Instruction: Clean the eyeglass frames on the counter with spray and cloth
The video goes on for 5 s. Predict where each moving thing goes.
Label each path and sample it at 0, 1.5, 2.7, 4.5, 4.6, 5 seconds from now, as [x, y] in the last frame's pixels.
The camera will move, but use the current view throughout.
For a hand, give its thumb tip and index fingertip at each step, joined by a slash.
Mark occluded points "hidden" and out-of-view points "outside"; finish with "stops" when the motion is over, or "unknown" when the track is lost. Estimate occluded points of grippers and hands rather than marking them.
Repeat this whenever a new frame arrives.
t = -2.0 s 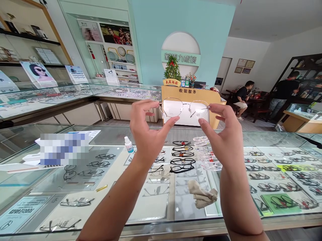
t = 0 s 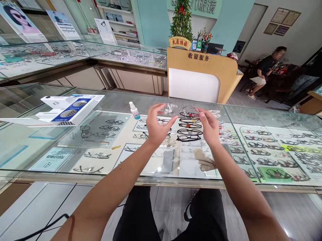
thin metal-rimmed eyeglasses: [180, 111] [186, 118] [185, 121] [166, 119] stops
left hand: [177, 116]/[166, 106] [185, 125]/[179, 111] [188, 124]/[188, 124] [162, 116]/[162, 117] [161, 117]/[162, 118] [161, 113]/[162, 112]
right hand: [201, 112]/[195, 110] [191, 120]/[190, 124] [188, 122]/[185, 122] [197, 116]/[207, 127] [197, 116]/[207, 128] [201, 113]/[204, 130]

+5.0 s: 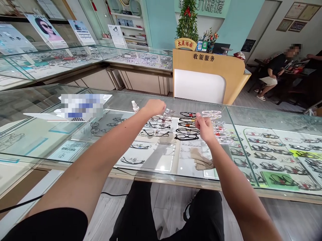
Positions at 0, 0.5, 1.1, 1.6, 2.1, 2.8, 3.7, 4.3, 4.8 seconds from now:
thin metal-rimmed eyeglasses: [166, 111] [166, 111] [184, 111] [186, 115] [184, 115] [186, 115] [185, 113] [184, 112] [180, 110]
left hand: [162, 112]/[163, 111] [163, 110]/[164, 110] [184, 112]/[182, 113] [186, 121]/[186, 120] [186, 121]/[186, 121] [187, 121]/[186, 121] [185, 118]/[184, 117] [182, 115]/[181, 114] [181, 115]/[181, 115]
right hand: [196, 112]/[201, 129] [199, 110]/[202, 128] [191, 119]/[195, 117] [188, 123]/[192, 119] [186, 122]/[191, 119] [187, 122]/[192, 119] [197, 118]/[203, 117] [198, 115]/[207, 120] [186, 119]/[193, 121]

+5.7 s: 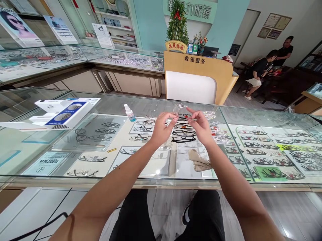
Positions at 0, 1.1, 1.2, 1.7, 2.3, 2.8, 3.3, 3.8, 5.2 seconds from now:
thin metal-rimmed eyeglasses: [181, 112] [183, 116] [184, 116] [202, 104] [202, 105] [202, 108] [203, 108] [186, 116] [192, 112]
small white spray bottle: [130, 113] [130, 113] [130, 113] [130, 113] [130, 113] [128, 112] [130, 104] [161, 121] [148, 108]
left hand: [177, 118]/[177, 121] [183, 122]/[182, 124] [183, 122]/[183, 124] [199, 153]/[201, 147] [180, 139]/[176, 143] [134, 112]/[119, 103] [141, 104]/[136, 104] [155, 101]/[165, 126] [155, 104]/[153, 109]
right hand: [188, 120]/[193, 120] [180, 127]/[178, 120] [179, 127]/[178, 121] [195, 114]/[193, 112] [195, 114]/[195, 114] [197, 113]/[196, 115] [199, 112]/[196, 115] [182, 122]/[180, 128] [192, 115]/[187, 120]

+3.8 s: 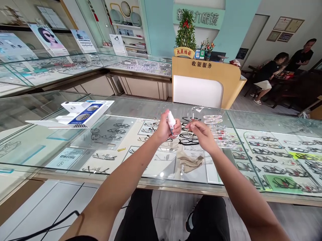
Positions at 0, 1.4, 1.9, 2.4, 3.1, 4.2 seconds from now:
thin metal-rimmed eyeglasses: [194, 119] [200, 115] [202, 114] [203, 115] [210, 110] [208, 111]
small white spray bottle: [172, 123] [159, 111] [134, 115] stops
beige cleaning cloth: [189, 161] [189, 161] [189, 161] [189, 161] [193, 160] [184, 131]
left hand: [166, 104]/[174, 128] [164, 106]/[162, 112] [140, 115]/[136, 113] [139, 113]/[131, 109] [202, 164]/[194, 160] [185, 122]/[182, 120]
right hand: [190, 124]/[188, 131] [200, 118]/[195, 123] [201, 118]/[196, 122] [201, 117]/[196, 123] [208, 113]/[203, 118] [207, 114]/[202, 119]

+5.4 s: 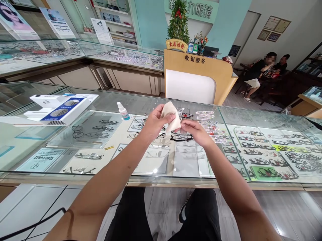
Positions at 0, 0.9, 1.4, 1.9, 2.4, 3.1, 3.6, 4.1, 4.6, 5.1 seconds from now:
left hand: [176, 116]/[170, 111] [181, 117]/[175, 113] [180, 117]/[181, 119] [176, 112]/[176, 116] [179, 114]/[178, 114] [174, 114]/[172, 112] [178, 115]/[177, 114] [176, 112]/[171, 114] [175, 110]/[170, 114] [180, 120]/[178, 121]

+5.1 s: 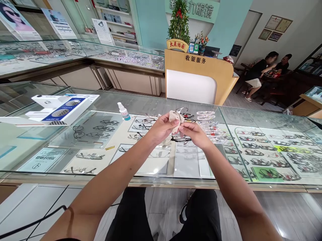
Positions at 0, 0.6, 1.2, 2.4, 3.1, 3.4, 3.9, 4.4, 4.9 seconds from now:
thin metal-rimmed eyeglasses: [181, 119] [181, 118] [181, 118] [178, 120] [188, 112] [185, 113] stops
beige cleaning cloth: [175, 120] [175, 118] [176, 118] [174, 121] [183, 127] stops
left hand: [181, 121]/[178, 121] [178, 116]/[180, 120] [176, 114]/[180, 120] [179, 116]/[177, 121] [181, 120]/[182, 126] [184, 122]/[187, 127] [187, 127]/[186, 129] [184, 121]/[184, 129] [191, 127]/[188, 128]
right hand: [178, 127]/[178, 135] [181, 124]/[178, 131] [182, 124]/[179, 130] [177, 128]/[176, 135] [192, 116]/[187, 121] [189, 116]/[184, 120] [189, 117]/[184, 121] [190, 116]/[185, 120] [186, 117]/[181, 123]

